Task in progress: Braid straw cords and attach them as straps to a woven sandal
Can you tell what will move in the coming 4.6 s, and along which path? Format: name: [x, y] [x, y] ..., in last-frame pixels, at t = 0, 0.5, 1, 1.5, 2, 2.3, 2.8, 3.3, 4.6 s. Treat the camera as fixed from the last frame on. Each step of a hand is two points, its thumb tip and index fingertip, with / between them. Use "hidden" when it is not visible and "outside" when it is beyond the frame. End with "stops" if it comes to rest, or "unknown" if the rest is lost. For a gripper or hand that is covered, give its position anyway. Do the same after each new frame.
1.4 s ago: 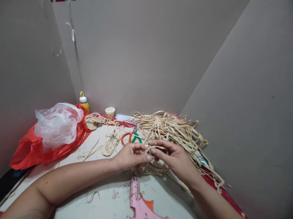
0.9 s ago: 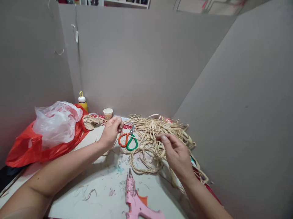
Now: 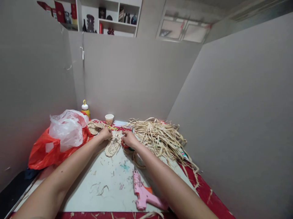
pale woven sandal with T-shaped strap: [117, 144] [127, 145] [140, 163] [140, 151] [134, 147] [132, 147] [135, 150] [135, 148] [140, 144]

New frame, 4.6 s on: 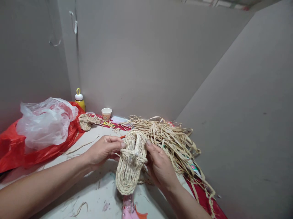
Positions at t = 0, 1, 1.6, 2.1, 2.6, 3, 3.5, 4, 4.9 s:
pale woven sandal with T-shaped strap: [131, 162] [128, 146] [127, 146] [127, 147] [128, 145] [128, 146] [128, 146] [128, 146] [127, 149]
left hand: [128, 145]/[124, 149] [119, 134]/[121, 136] [120, 142]/[116, 143] [115, 134]/[110, 144] [118, 137]/[111, 145] [121, 141]/[117, 144] [120, 143]/[116, 144] [118, 145]/[116, 143] [86, 124]/[83, 117]
right hand: [145, 141]/[141, 150] [132, 150]/[127, 146] [130, 150]/[128, 148] [130, 150]/[132, 153] [132, 148]/[130, 148] [131, 148]/[129, 146] [132, 148]/[128, 146] [131, 148]/[131, 149] [129, 149]/[129, 148]

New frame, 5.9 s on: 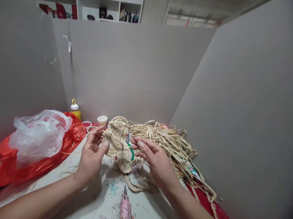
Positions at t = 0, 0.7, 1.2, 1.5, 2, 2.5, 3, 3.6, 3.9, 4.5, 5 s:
tan woven sandal with two cross straps: [115, 136] [124, 158] [124, 160] [124, 161] [123, 169] [124, 171] [124, 163] [122, 158] [97, 131] [85, 129] [83, 126]
left hand: [108, 141]/[104, 127] [120, 151]/[117, 153] [118, 154]/[115, 152] [117, 156]/[117, 152] [123, 159]/[124, 148] [122, 160]/[126, 147] [122, 159]/[122, 149] [118, 152]/[118, 143] [96, 128]/[94, 126] [79, 122]/[79, 122] [86, 121]/[85, 115]
right hand: [138, 142]/[134, 139] [132, 154]/[130, 157] [132, 154]/[133, 160] [132, 155]/[130, 157] [130, 160]/[130, 145] [131, 162]/[129, 143] [132, 155]/[131, 141] [132, 150]/[130, 143] [132, 147]/[133, 145] [134, 155]/[134, 156] [135, 159]/[136, 168]

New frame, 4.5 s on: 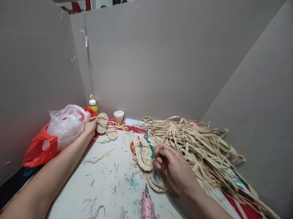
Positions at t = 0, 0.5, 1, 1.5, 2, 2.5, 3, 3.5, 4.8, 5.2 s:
pale woven sandal with T-shaped strap: [143, 154] [143, 154] [143, 154] [143, 154] [143, 154] [139, 151] [135, 148] [135, 168] [141, 178] [149, 158]
left hand: [97, 116]/[97, 116] [103, 115]/[102, 109] [125, 152]/[124, 159] [126, 151]/[128, 152] [126, 152]/[128, 144] [125, 145]/[124, 138] [127, 136]/[129, 141] [135, 153]/[137, 154] [143, 161]/[145, 161] [135, 143]/[139, 150]
right hand: [157, 153]/[157, 154] [158, 157]/[160, 167] [144, 141]/[152, 156] [182, 171]/[185, 180] [164, 169]/[171, 168] [142, 140]/[143, 138] [139, 145]/[141, 135] [149, 157]/[147, 154] [145, 163]/[156, 178] [157, 148]/[168, 164]

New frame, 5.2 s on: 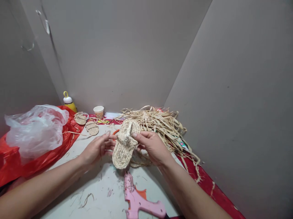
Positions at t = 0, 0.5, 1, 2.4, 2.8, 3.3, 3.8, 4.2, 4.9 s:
pale woven sandal with T-shaped strap: [125, 144] [96, 119] [84, 122] [87, 123] stops
braided straw cord: [140, 160] [140, 160] [140, 160] [140, 160] [140, 160] [146, 154] [150, 145] [141, 148] [126, 151]
left hand: [113, 134]/[118, 140] [96, 123]/[96, 124] [86, 121]/[80, 114] [112, 144]/[113, 152] [115, 153]/[124, 148] [138, 169]/[139, 168] [137, 122]/[143, 117] [142, 122]/[144, 118] [120, 115]/[122, 95]
right hand: [131, 134]/[139, 145] [135, 131]/[135, 129] [131, 138]/[128, 133] [125, 141]/[119, 135] [147, 127]/[152, 135] [151, 129]/[158, 133] [169, 117]/[163, 125] [161, 123]/[152, 131] [128, 151]/[131, 153]

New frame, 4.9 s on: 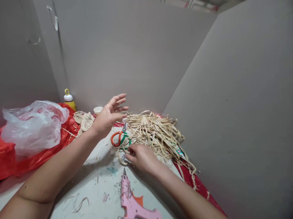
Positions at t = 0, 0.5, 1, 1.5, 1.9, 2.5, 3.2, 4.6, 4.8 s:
braided straw cord: [125, 155] [129, 144] [138, 122] [154, 117] [160, 121] [162, 118] [146, 102] [163, 102] [164, 103]
left hand: [124, 118]/[128, 98] [130, 120]/[133, 118] [129, 127]/[129, 123] [126, 116]/[127, 124] [113, 103]/[113, 104] [153, 118]/[151, 116] [127, 91]/[127, 100] [132, 98]/[132, 98] [136, 101]/[135, 97]
right hand: [128, 155]/[130, 157] [144, 126]/[146, 129] [160, 114]/[158, 115] [183, 106]/[182, 106] [182, 96]/[184, 99] unknown

